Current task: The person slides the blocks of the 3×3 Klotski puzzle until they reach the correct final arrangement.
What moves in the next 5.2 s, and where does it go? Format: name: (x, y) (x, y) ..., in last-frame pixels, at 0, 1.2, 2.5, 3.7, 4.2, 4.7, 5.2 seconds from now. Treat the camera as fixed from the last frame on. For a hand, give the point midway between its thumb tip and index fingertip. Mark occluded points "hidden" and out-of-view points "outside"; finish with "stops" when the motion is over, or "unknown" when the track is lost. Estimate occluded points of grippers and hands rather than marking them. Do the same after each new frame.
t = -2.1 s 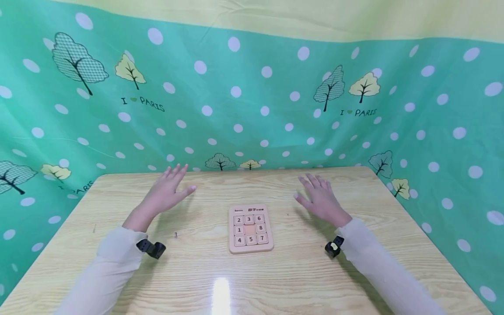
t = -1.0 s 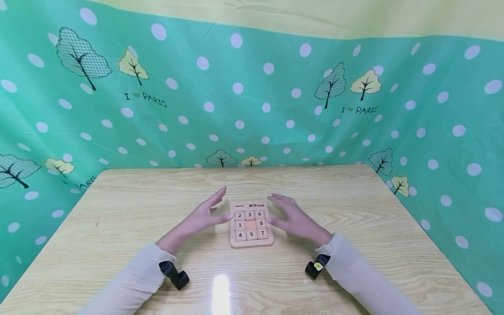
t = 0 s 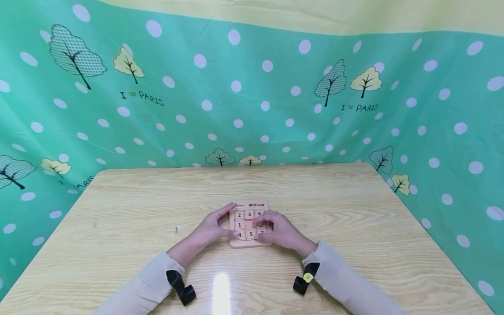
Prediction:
pink number 4 tile: (239, 235) (239, 235) (239, 235) (241, 236) (241, 236) (245, 235) (252, 236)
right hand: (252, 233) (250, 226) (255, 231) (232, 237) (232, 238) (236, 237) (243, 237)

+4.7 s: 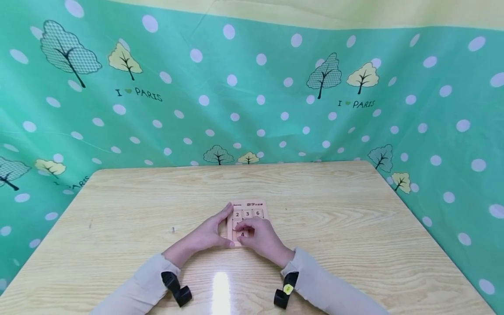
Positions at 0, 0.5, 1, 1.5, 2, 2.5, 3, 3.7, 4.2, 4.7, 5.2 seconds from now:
pink number 1 tile: (237, 224) (237, 224) (237, 224) (237, 224) (237, 225) (237, 225) (238, 226) (238, 232) stops
right hand: (233, 237) (240, 236) (238, 225) (236, 223) (235, 224) (237, 224) (237, 225) (237, 231) (236, 228) (237, 215) (234, 212)

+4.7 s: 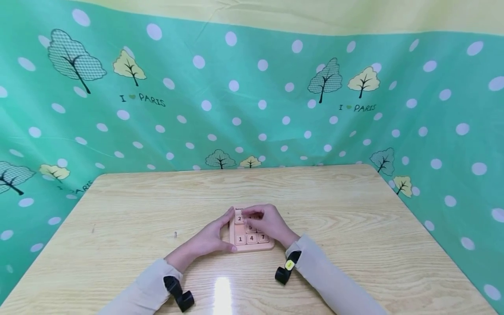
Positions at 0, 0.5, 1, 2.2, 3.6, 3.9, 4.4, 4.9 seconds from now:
right hand: (239, 218) (236, 216) (235, 218) (236, 219) (247, 216) stops

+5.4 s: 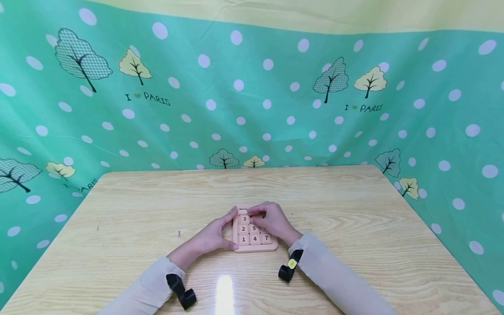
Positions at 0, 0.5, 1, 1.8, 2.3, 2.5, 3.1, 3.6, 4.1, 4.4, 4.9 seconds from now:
pink number 6 tile: (264, 217) (264, 217) (264, 217) (263, 217) (258, 218) (255, 218) stops
right hand: (245, 217) (247, 217) (265, 217) (265, 218) (261, 219) (257, 219) (256, 219) (262, 224) (263, 228) (263, 227) (262, 221)

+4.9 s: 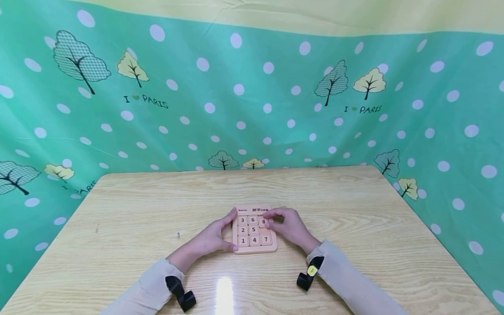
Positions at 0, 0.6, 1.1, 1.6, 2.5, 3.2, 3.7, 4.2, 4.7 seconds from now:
pink number 7 tile: (266, 240) (266, 240) (266, 240) (266, 239) (265, 235) (265, 229) (265, 229) hidden hidden
right hand: (262, 223) (261, 218) (263, 231) (263, 239) (262, 237) (261, 230) (261, 229) (257, 233) (251, 240)

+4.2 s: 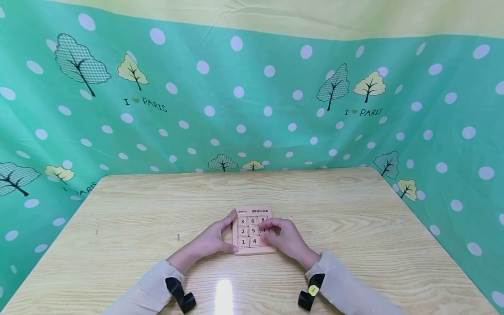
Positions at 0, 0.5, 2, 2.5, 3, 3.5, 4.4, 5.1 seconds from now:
pink number 4 tile: (254, 242) (254, 241) (258, 240) (260, 240) (266, 239) (267, 239) hidden hidden
right hand: (257, 235) (250, 242) (249, 243) (252, 243) (258, 242) (256, 241) (238, 244) (236, 244)

